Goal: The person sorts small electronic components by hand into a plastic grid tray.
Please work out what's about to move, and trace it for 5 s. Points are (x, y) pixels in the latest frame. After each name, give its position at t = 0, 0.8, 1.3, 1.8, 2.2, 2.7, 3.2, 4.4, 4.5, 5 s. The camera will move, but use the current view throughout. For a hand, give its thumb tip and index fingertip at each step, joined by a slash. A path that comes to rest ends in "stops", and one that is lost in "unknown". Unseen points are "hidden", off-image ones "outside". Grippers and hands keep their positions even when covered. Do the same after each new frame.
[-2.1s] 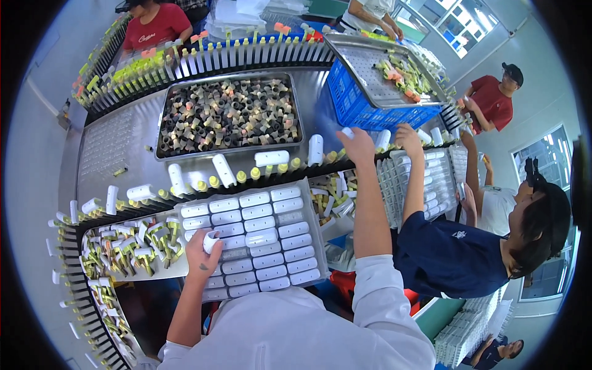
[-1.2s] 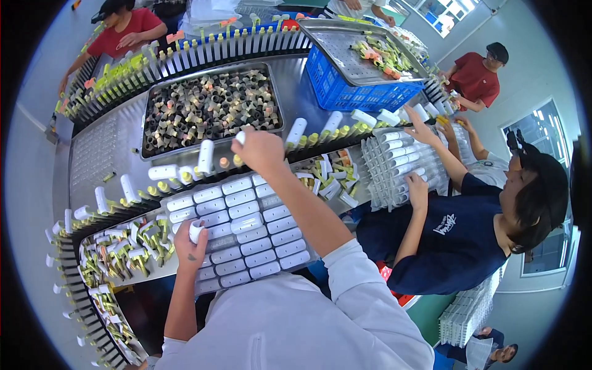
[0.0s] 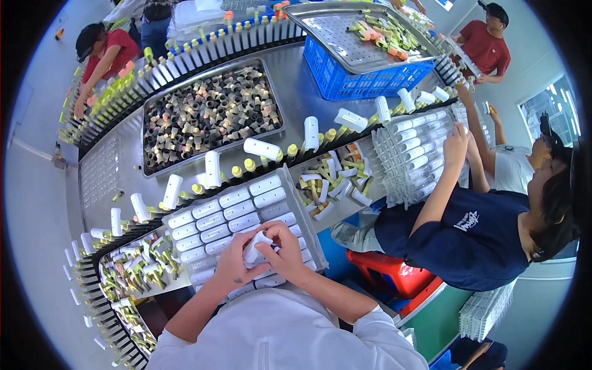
white plastic shell: (252, 253) (208, 235) (212, 243) (217, 239) (229, 235) (234, 235) (227, 235) (214, 235) stops
white plastic shell: (262, 242) (257, 224) (260, 230) (254, 239) (292, 210) outside outside outside (297, 247) (283, 219)
left hand: (263, 261)/(256, 238) (213, 241)/(204, 229) (219, 246)/(207, 235) (225, 244)/(214, 232) (238, 239)/(226, 225) (241, 238)/(231, 226) (234, 238)/(224, 226) (222, 238)/(212, 225) (221, 238)/(210, 224) (218, 241)/(210, 228)
right hand: (256, 248)/(261, 235) (265, 236)/(266, 221) (268, 236)/(268, 225) (262, 247)/(258, 231) (293, 226)/(299, 207) outside unknown

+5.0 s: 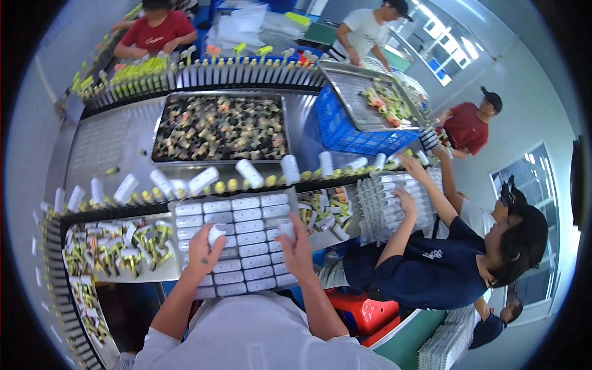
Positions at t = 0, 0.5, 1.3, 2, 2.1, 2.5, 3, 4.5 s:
white plastic shell: (216, 234) (215, 234) (219, 236) (212, 258) (219, 252) (229, 246) (215, 259) (162, 307)
white plastic shell: (287, 231) (273, 235) (236, 230) (217, 251) (222, 245) (231, 238) (220, 249) (164, 298)
perforated metal tray: (372, 96) (372, 96) (372, 96) (360, 105) (369, 106) (351, 101) (258, 96) (216, 121)
left hand: (222, 240)/(216, 227) (220, 238)/(212, 226) (245, 241)/(231, 226) (237, 246)/(223, 235) (237, 248)/(220, 238) (241, 247)/(225, 236) (228, 260)/(211, 246) (173, 298)/(160, 292)
right hand: (287, 233)/(294, 219) (265, 238)/(271, 226) (248, 222)/(249, 202) (423, 118)/(427, 124) (400, 126)/(401, 126) (346, 118)/(341, 115) (241, 120)/(235, 116) (106, 183)/(109, 174)

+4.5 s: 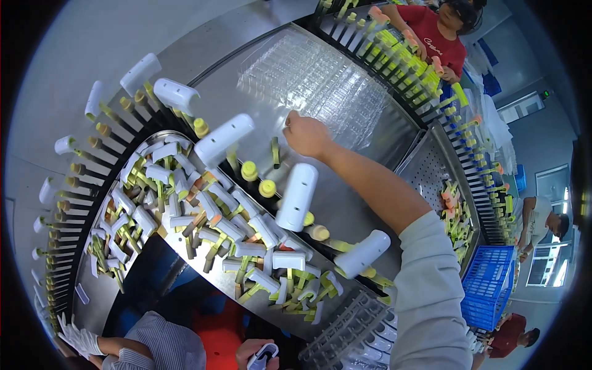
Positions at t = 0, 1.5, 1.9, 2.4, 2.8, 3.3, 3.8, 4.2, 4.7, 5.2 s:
white plastic shell: (258, 359) (275, 311) (299, 323) (292, 331) (276, 339) (283, 324) (347, 367) outside (339, 365) (377, 356)
white plastic shell: (268, 352) (292, 309) (311, 334) (306, 336) (289, 341) (296, 328) (358, 369) outside outside (384, 358)
yellow and black peg: (276, 153) hidden (334, 323) (321, 342) (304, 343) (311, 329) outside (365, 368) outside (394, 364)
short dark sleeve: (368, 167) (368, 167) (368, 167) (368, 167) (379, 139) (470, 188) hidden hidden hidden hidden
left hand: (281, 360)/(268, 344) (299, 315)/(287, 303) (313, 336)/(317, 314) (306, 351)/(313, 326) (294, 354)/(296, 332) (298, 338)/(300, 316) outside/(364, 361) outside/(356, 364) outside/(355, 356) (374, 363)/(382, 351)
right hand: (283, 136)/(293, 127) (324, 299)/(337, 297) (332, 337)/(341, 330) (452, 222)/(453, 223) (360, 156)/(360, 152) (460, 191)/(462, 180) (401, 369)/(403, 363) (370, 365)/(371, 354) (404, 360)/(396, 357) (407, 359)/(402, 357)

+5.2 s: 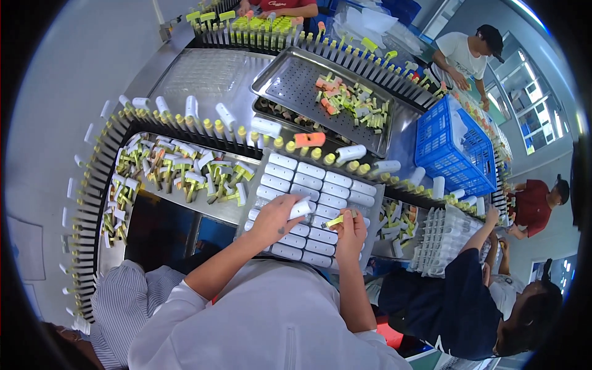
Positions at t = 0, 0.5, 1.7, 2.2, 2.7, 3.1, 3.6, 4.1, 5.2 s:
white plastic shell: (299, 208) (263, 163) (167, 109) hidden hidden hidden hidden hidden hidden
white plastic shell: (306, 208) (285, 199) hidden (309, 213) (324, 220) (323, 228) stops
yellow and black peg: (335, 221) (332, 213) (304, 204) (319, 231) (334, 257) (345, 276) (364, 252) (364, 231) hidden
orange-topped T-shaped holder: hidden hidden hidden hidden hidden (327, 88) (333, 87) (295, 83) (237, 179)
left hand: (303, 220)/(300, 201) (269, 174)/(263, 159) (172, 106)/(160, 107) (254, 162)/(257, 159) (306, 94)/(303, 89) (312, 93)/(315, 88) (324, 96)/(318, 89) (294, 79)/(291, 81) (244, 192)/(244, 178)
right hand: (349, 212)/(342, 212) (324, 208)/(328, 202) (296, 211)/(304, 200) (311, 223)/(314, 212) (320, 229)/(329, 221) (358, 267)/(351, 268) (367, 258)/(369, 255) (366, 233)/(354, 232) (361, 124)/(368, 118)

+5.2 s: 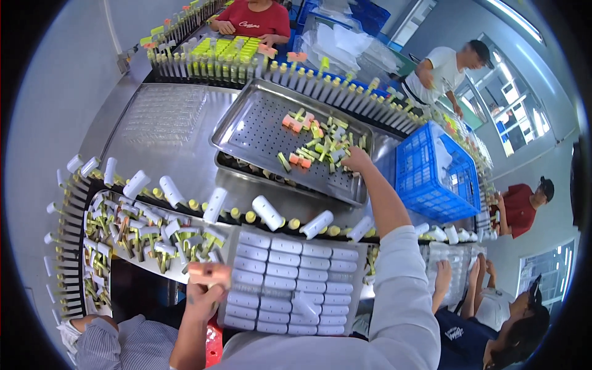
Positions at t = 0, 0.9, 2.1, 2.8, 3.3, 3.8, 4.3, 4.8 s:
white plastic shell: (306, 307) (306, 307) (309, 293) (333, 311) (385, 280) hidden hidden hidden
yellow and black peg: hidden (297, 204) (323, 290) stops
orange-topped T-shaped holder: (209, 275) (215, 282) (240, 298) (299, 332) (245, 308) (261, 284) (277, 288) (280, 286)
yellow T-shaped holder: (350, 159) (323, 216) (275, 298) (317, 313) (379, 277) hidden hidden hidden
left hand: (220, 287)/(216, 267) (231, 267)/(233, 261) (259, 296)/(255, 295) (301, 320)/(303, 312) (259, 296)/(259, 298) (260, 300)/(257, 298) (269, 300)/(266, 299) (272, 298)/(269, 293)
right hand: (336, 165)/(343, 156) (335, 221)/(314, 207) (310, 304)/(313, 290) (333, 316)/(328, 303) (385, 278)/(383, 280) (398, 273)/(397, 279) (390, 275)/(399, 277) (389, 287)/(398, 284)

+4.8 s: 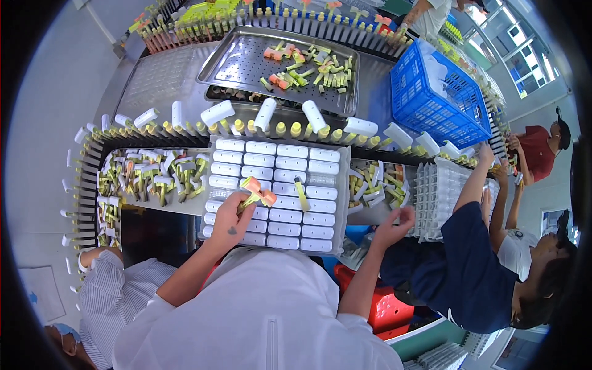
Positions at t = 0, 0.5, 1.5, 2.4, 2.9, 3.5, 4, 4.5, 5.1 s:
yellow and black peg: (302, 194) (302, 194) (302, 194) (302, 194) (302, 194) (302, 194) (304, 191) (307, 197) (311, 154)
orange-topped T-shaped holder: (259, 191) (262, 195) (297, 229) (368, 243) (381, 221) hidden hidden hidden hidden
left hand: (252, 206)/(250, 201) (257, 212)/(253, 205) (291, 249)/(279, 245) (358, 225)/(359, 211) (280, 199)/(276, 197) (262, 185)/(261, 181) (266, 42)/(266, 38) (295, 62)/(296, 59) (281, 91)/(291, 97)
right hand: (393, 208)/(404, 207) (317, 196)/(317, 186) (307, 225)/(306, 221) (383, 242)/(375, 236) (390, 218)/(389, 221) (347, 211)/(353, 208) (307, 203)/(309, 196) (305, 209)/(309, 202) (306, 162)/(308, 156)

